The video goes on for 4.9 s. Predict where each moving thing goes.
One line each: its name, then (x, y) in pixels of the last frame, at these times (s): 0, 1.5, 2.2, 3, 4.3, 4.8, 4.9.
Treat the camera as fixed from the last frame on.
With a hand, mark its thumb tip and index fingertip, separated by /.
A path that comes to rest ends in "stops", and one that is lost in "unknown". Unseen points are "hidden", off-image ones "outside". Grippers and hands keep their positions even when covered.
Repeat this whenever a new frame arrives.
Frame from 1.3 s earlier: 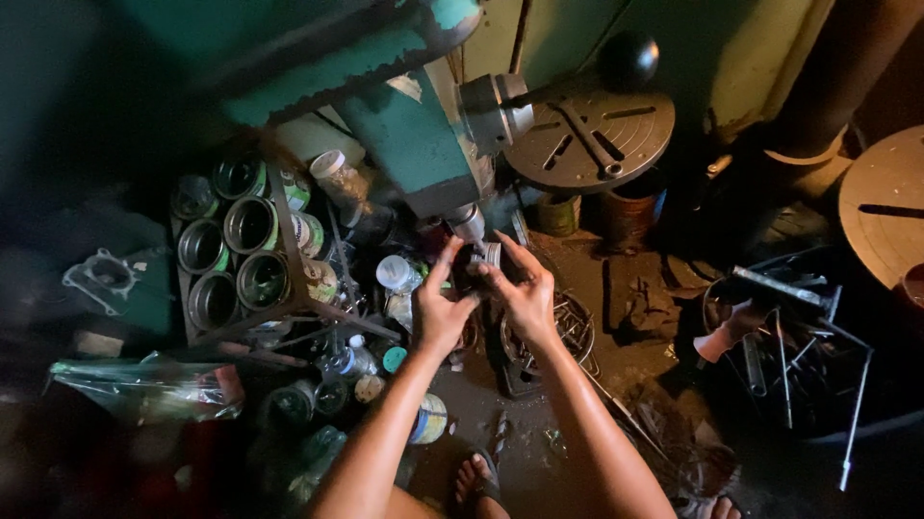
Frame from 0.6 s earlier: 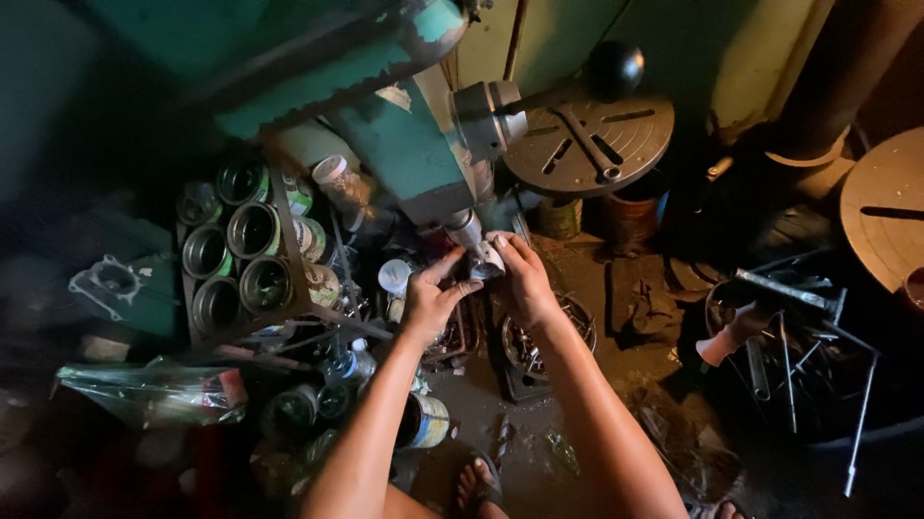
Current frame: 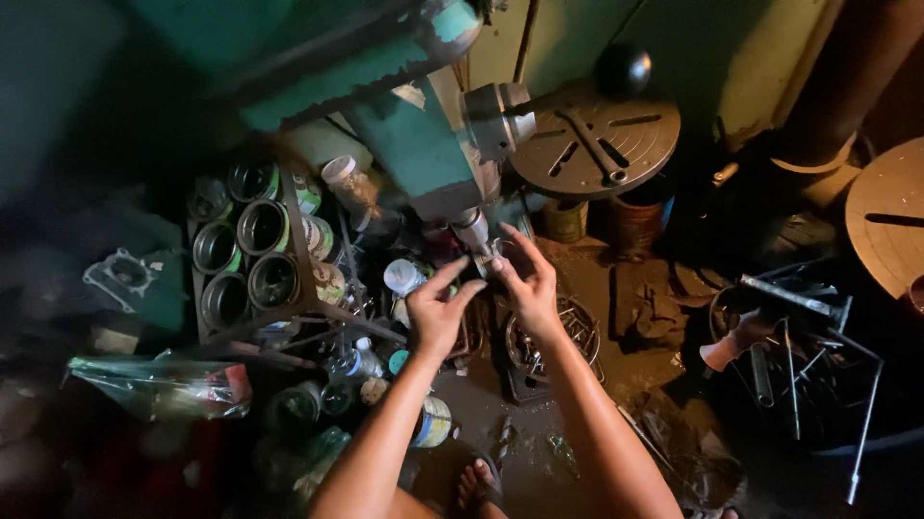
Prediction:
left hand: (482, 284)/(465, 258) (491, 283)/(460, 251) (482, 287)/(470, 251) (491, 284)/(479, 250) (417, 272)/(422, 251) (414, 292)/(418, 294) (420, 307)/(433, 297)
right hand: (492, 263)/(503, 227) (493, 262)/(492, 236) (510, 239)/(494, 238) (507, 248)/(496, 227) (498, 237)/(469, 236) (499, 244)/(482, 259) (504, 249)/(484, 264)

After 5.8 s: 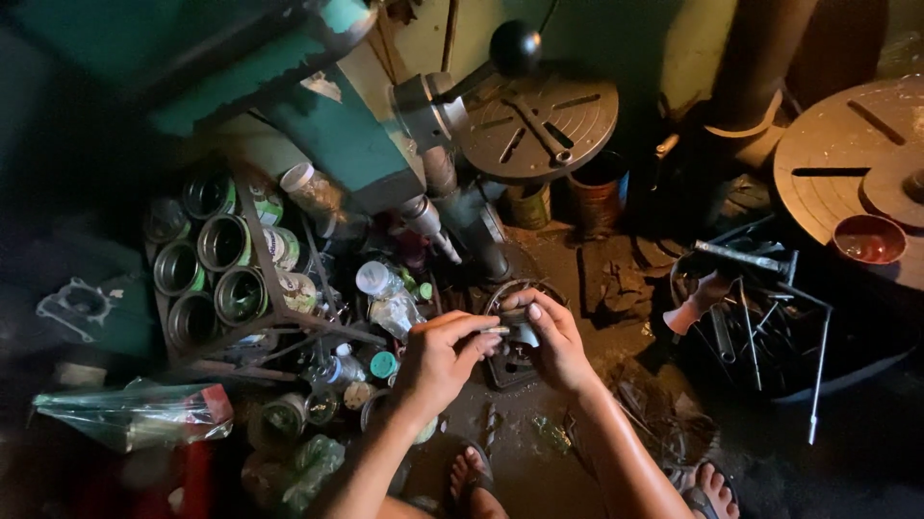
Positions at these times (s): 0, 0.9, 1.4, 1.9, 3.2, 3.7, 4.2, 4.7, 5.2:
small silver piston: (520, 327) (520, 327) (519, 328) (493, 338) (535, 365) (525, 344) (504, 330) (504, 331) (550, 291)
left hand: (495, 336)/(501, 319) (498, 330)/(498, 319) (503, 338)/(501, 324) (510, 358)/(500, 333) (528, 390)/(552, 344) (514, 363)/(539, 323) (486, 345)/(508, 306) (491, 358)/(502, 315) (297, 222)/(287, 202)
right hand: (530, 308)/(509, 308) (535, 306)/(517, 308) (538, 303)/(514, 308) (510, 330)/(501, 334) (512, 392)/(499, 317) (594, 311)/(505, 287) (536, 331)/(526, 314) (520, 353)/(523, 331) (554, 310)/(551, 290)

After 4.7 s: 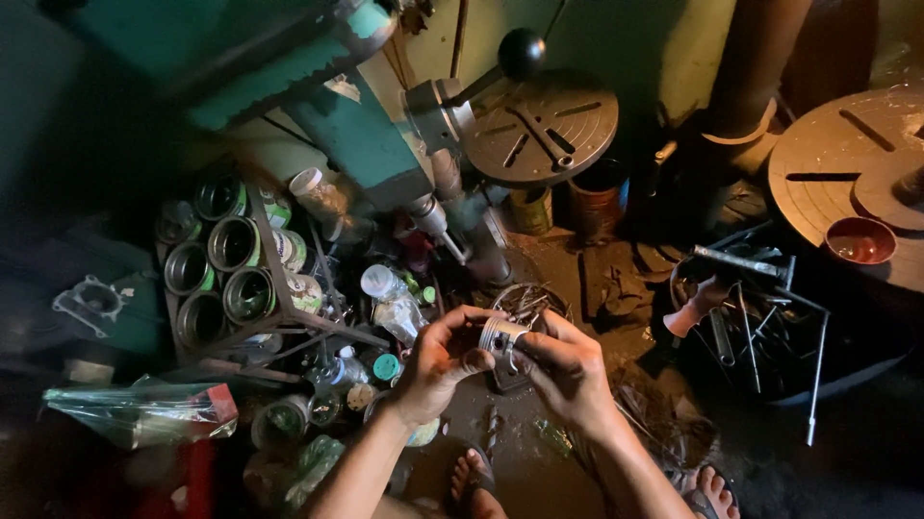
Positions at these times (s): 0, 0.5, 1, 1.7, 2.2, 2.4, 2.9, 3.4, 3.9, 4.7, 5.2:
small silver piston: (502, 337) (547, 299) (581, 307) (574, 350) (564, 347) (562, 330) (567, 318) (531, 310) (536, 307) (551, 334) (583, 329)
long thin metal file: (601, 404) (601, 404) (601, 404) (601, 404) hidden hidden hidden hidden (602, 338) (557, 361) (580, 350)
left hand: (490, 363)/(501, 322) (302, 231)/(293, 212) (285, 122)/(290, 127) (579, 311)/(591, 325) (564, 302)/(580, 315) (548, 290)/(573, 307) (549, 274)/(581, 310) (524, 277)/(545, 297) (531, 281)/(539, 295) (555, 299)/(564, 314) (585, 295)/(591, 318)
right hand: (518, 360)/(521, 337) (551, 317)/(548, 298) (599, 312)/(583, 294) outside outside outside (614, 375)/(619, 355) (590, 405)/(607, 387) (582, 368)/(590, 335) (552, 403)/(558, 359) (579, 373)/(581, 345)

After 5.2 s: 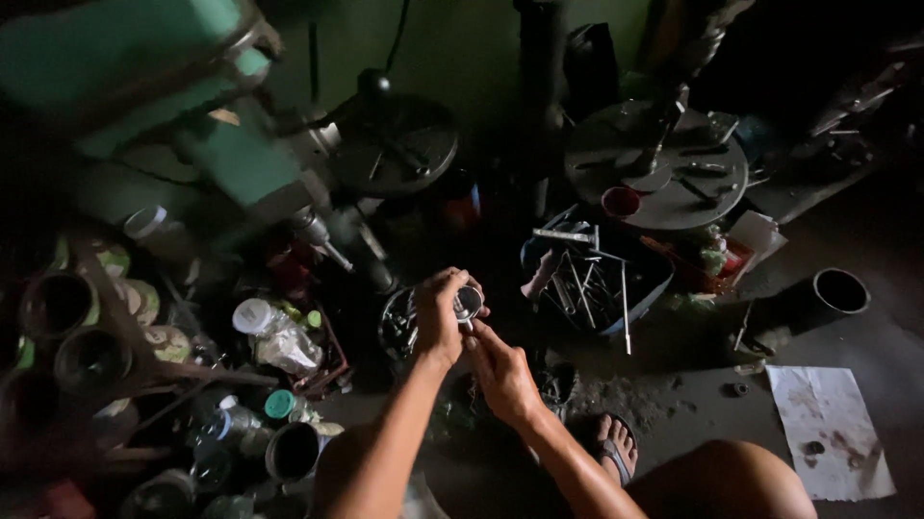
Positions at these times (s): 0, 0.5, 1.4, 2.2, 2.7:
small silver piston: (466, 301) (505, 326) hidden (453, 324) (510, 334)
long thin metal file: (469, 327) hidden hidden (497, 333) hidden
left hand: (462, 273)/(471, 291) (519, 320)/(513, 320) (485, 338)/(483, 340) (439, 302)/(456, 312) (501, 306)/(512, 326)
right hand: (471, 342)/(468, 319) (461, 311)/(459, 320) (465, 367)/(460, 367) (499, 352)/(500, 351) (586, 306)/(571, 315)

